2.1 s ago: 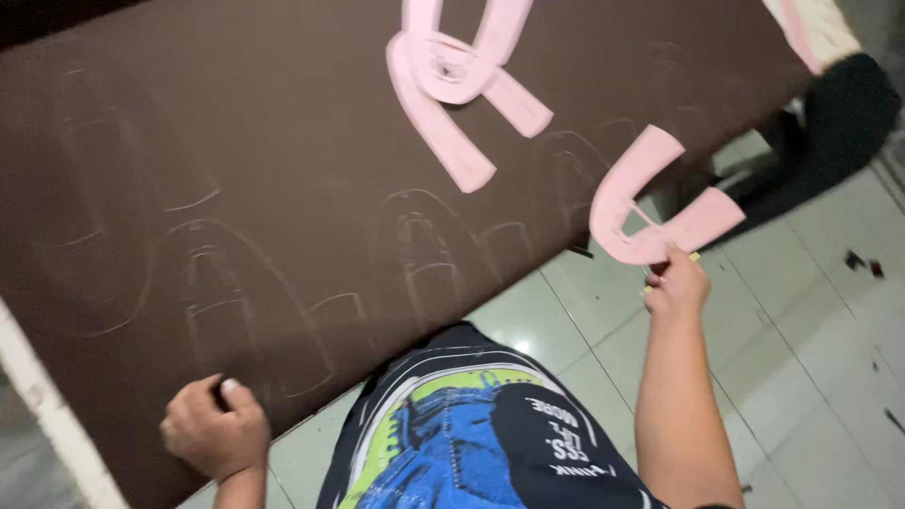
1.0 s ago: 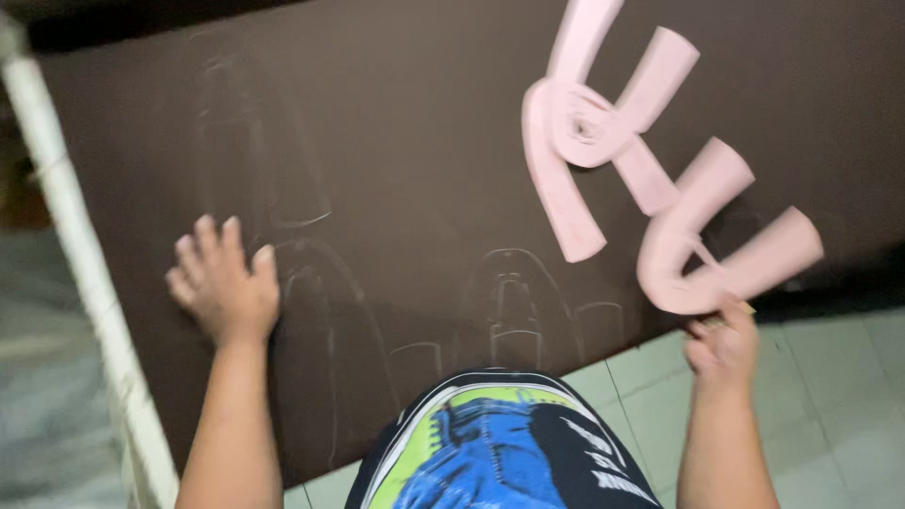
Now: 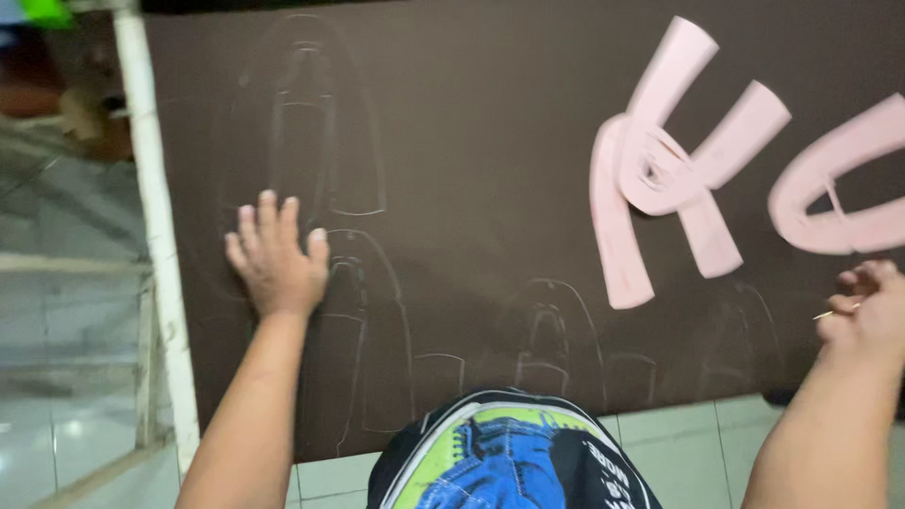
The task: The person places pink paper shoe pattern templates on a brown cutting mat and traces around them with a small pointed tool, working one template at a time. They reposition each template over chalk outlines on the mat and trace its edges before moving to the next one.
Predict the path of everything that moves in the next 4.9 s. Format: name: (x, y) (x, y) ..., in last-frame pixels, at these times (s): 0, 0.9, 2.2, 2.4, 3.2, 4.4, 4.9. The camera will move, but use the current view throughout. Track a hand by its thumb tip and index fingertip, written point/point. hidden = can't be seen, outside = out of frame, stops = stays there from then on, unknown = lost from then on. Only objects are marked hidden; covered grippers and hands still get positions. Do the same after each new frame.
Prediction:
pink U-shaped paper template: (639, 219) (639, 219) (639, 219) (639, 219) (639, 219) (637, 220) (607, 252)
thin yellow tracing pen: (827, 314) (370, 3) (320, 272) (318, 278) (386, 261) (655, 273) (632, 280)
left hand: (318, 234)/(288, 197) (356, 257)/(343, 233) (404, 349)/(377, 323) (408, 352)/(379, 323) (406, 354)/(374, 323) (357, 342)/(325, 308) (360, 334)/(327, 302)
right hand: outside/(876, 261) (342, 3)/outside (312, 282)/(315, 271) (311, 290)/(313, 277) (379, 265)/(377, 268) (618, 275)/(634, 277) (629, 309)/(627, 303)

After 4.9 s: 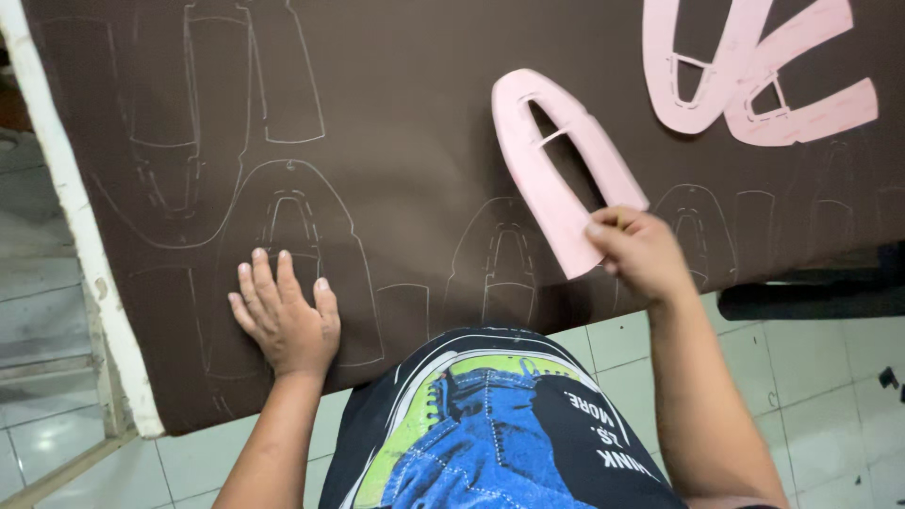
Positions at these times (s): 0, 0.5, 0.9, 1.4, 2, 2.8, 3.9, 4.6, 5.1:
pink U-shaped paper template: (566, 163) (567, 264) (427, 191) (428, 191) (427, 187) (429, 190) stops
thin yellow tracing pen: (594, 200) (571, 210) (551, 218) (509, 175) (503, 173) (508, 153) stops
left hand: (322, 285)/(282, 255) (369, 239)/(434, 253) (394, 238)/(393, 213) (399, 245)/(391, 219) (385, 246)/(356, 196) (358, 238)/(361, 199) stops
right hand: (593, 228)/(591, 224) (561, 228)/(563, 221) (553, 192)/(525, 196) (483, 188)/(485, 186) (475, 190)/(483, 187) (483, 178)/(492, 170) (482, 175)/(494, 158) (480, 177)/(492, 166) (481, 178)/(493, 168)

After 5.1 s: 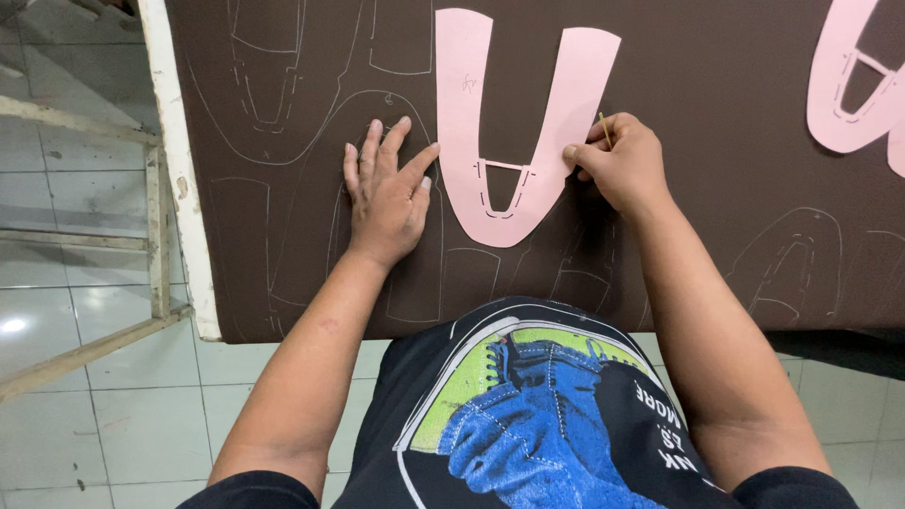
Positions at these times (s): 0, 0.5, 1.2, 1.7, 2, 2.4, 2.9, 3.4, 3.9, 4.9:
pink U-shaped paper template: (509, 156) (510, 156) (511, 155) (529, 133) (535, 124) (529, 143) (536, 149) (531, 148) stops
thin yellow tracing pen: (605, 130) (605, 130) (603, 131) hidden hidden hidden hidden (513, 6) (508, 105) (516, 203)
left hand: (427, 184)/(438, 150) (454, 200)/(437, 151) (451, 203)/(451, 159) (492, 211)/(460, 162) (505, 219)/(495, 212) (508, 172)/(474, 132) (482, 153)/(481, 78) (472, 191)/(480, 96) (477, 212)/(477, 88) (476, 219)/(476, 87)
right hand: (570, 150)/(586, 140) (571, 149)/(587, 139) (570, 148)/(587, 139) (490, 131)/(489, 127) (450, 168)/(452, 163) (441, 53)/(438, 57) outside outside (507, 105)/(509, 99) (521, 213)/(518, 206)

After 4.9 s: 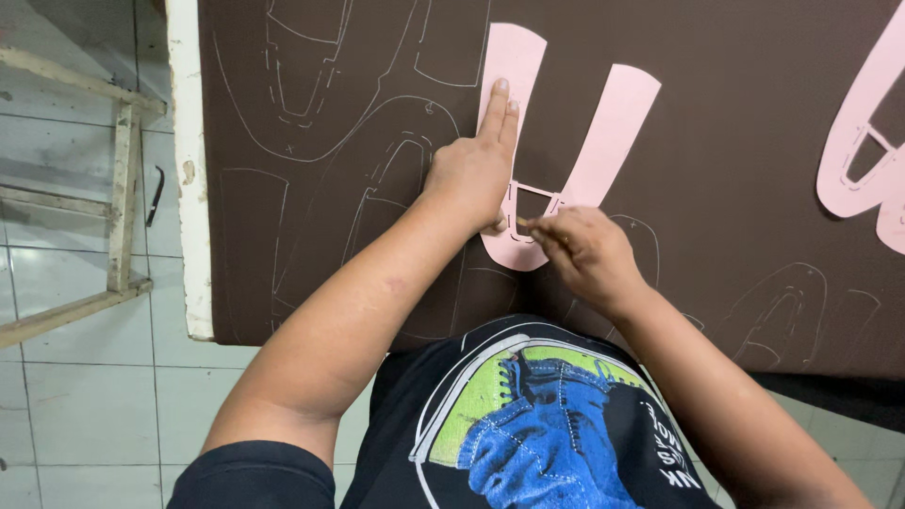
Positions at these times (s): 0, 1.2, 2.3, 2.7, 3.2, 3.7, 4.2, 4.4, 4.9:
thin yellow tracing pen: (534, 225) (584, 196) (641, 65) (652, 68) (681, 84) (673, 108) (640, 151) (597, 214) (546, 270)
left hand: (488, 234)/(507, 101) (485, 192)/(506, 105) (508, 204)/(582, 148) (506, 207)/(580, 149) (500, 209)/(577, 148) (504, 202)/(576, 149) (500, 208)/(576, 148) (503, 208)/(576, 146) (474, 217)/(553, 131)
right hand: (538, 235)/(535, 228) (575, 198)/(579, 192) (636, 52)/(631, 50) (639, 55)/(639, 53) (681, 77)/(679, 74) (675, 111)/(668, 106) (649, 145)/(642, 146) (599, 223)/(599, 218) (546, 291)/(543, 269)

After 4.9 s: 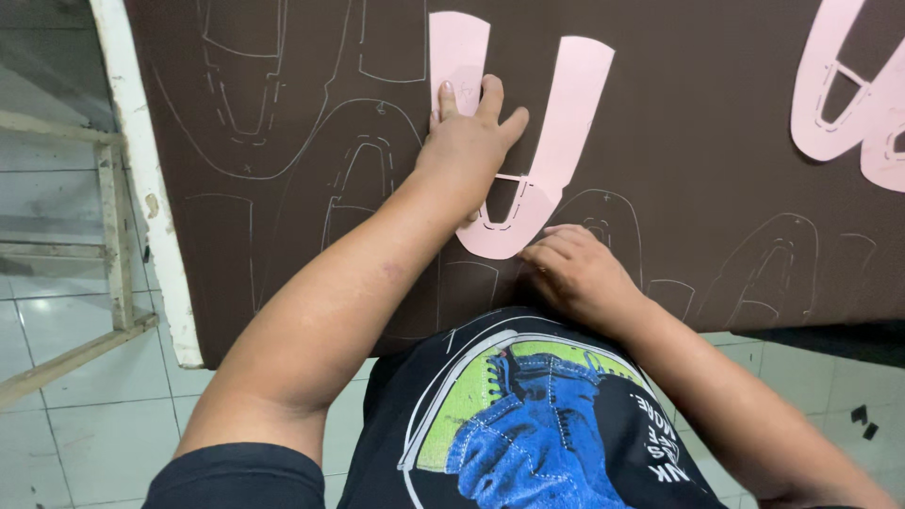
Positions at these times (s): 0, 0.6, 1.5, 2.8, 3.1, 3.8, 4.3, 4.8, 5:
thin yellow tracing pen: (529, 256) (452, 163) (504, 201) (528, 229) (527, 226) (551, 196) (546, 184) (552, 189) (518, 182)
left hand: (451, 213)/(518, 115) (450, 145)/(468, 91) (457, 179)/(471, 88) (477, 211)/(462, 82) (476, 211)/(462, 90) (478, 212)/(460, 80) (476, 213)/(462, 87) (476, 214)/(466, 96) (483, 214)/(469, 98)
right hand: (532, 277)/(525, 256) (461, 183)/(453, 173) (507, 209)/(504, 198) (535, 238)/(529, 228) (534, 241)/(531, 230) (551, 198)/(552, 191) (546, 189)/(549, 182) (549, 193)/(550, 186) (529, 193)/(527, 182)

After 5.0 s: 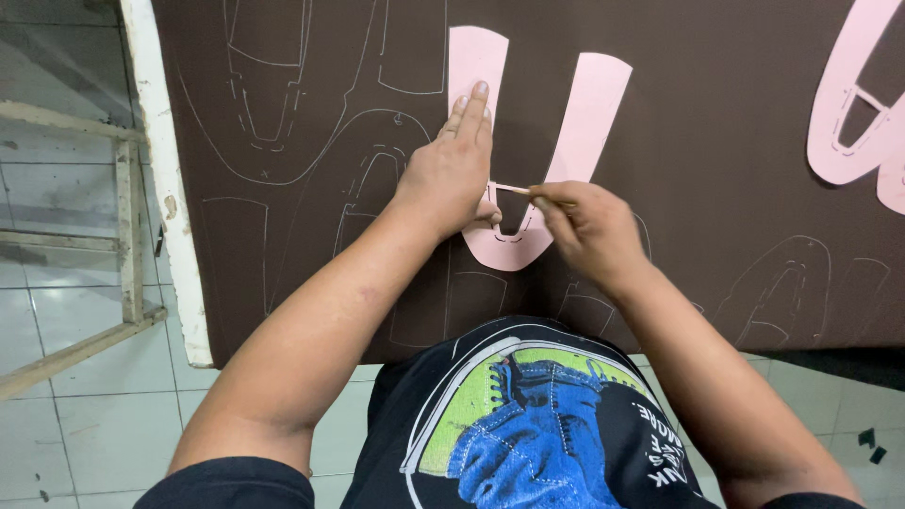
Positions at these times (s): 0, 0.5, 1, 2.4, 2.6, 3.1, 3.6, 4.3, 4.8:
pink U-shaped paper template: (526, 167) (526, 169) (521, 173) (593, 51) (592, 55) (593, 58) stops
thin yellow tracing pen: (529, 194) (515, 196) (605, 151) (677, 119) stops
left hand: (493, 223)/(483, 109) (494, 213)/(482, 107) (494, 203)/(476, 132) (474, 157)/(491, 117) (471, 157)/(490, 123) (474, 156)/(493, 123) (483, 170)/(495, 128) (481, 169)/(494, 128) (472, 157)/(492, 126)
right hand: (539, 205)/(538, 195) (516, 204)/(508, 189) (609, 157)/(592, 156) (649, 126)/(652, 110) (649, 128)/(655, 113) (650, 131)/(659, 118) (648, 132)/(657, 117) (647, 138)/(656, 127) (646, 137)/(655, 129)

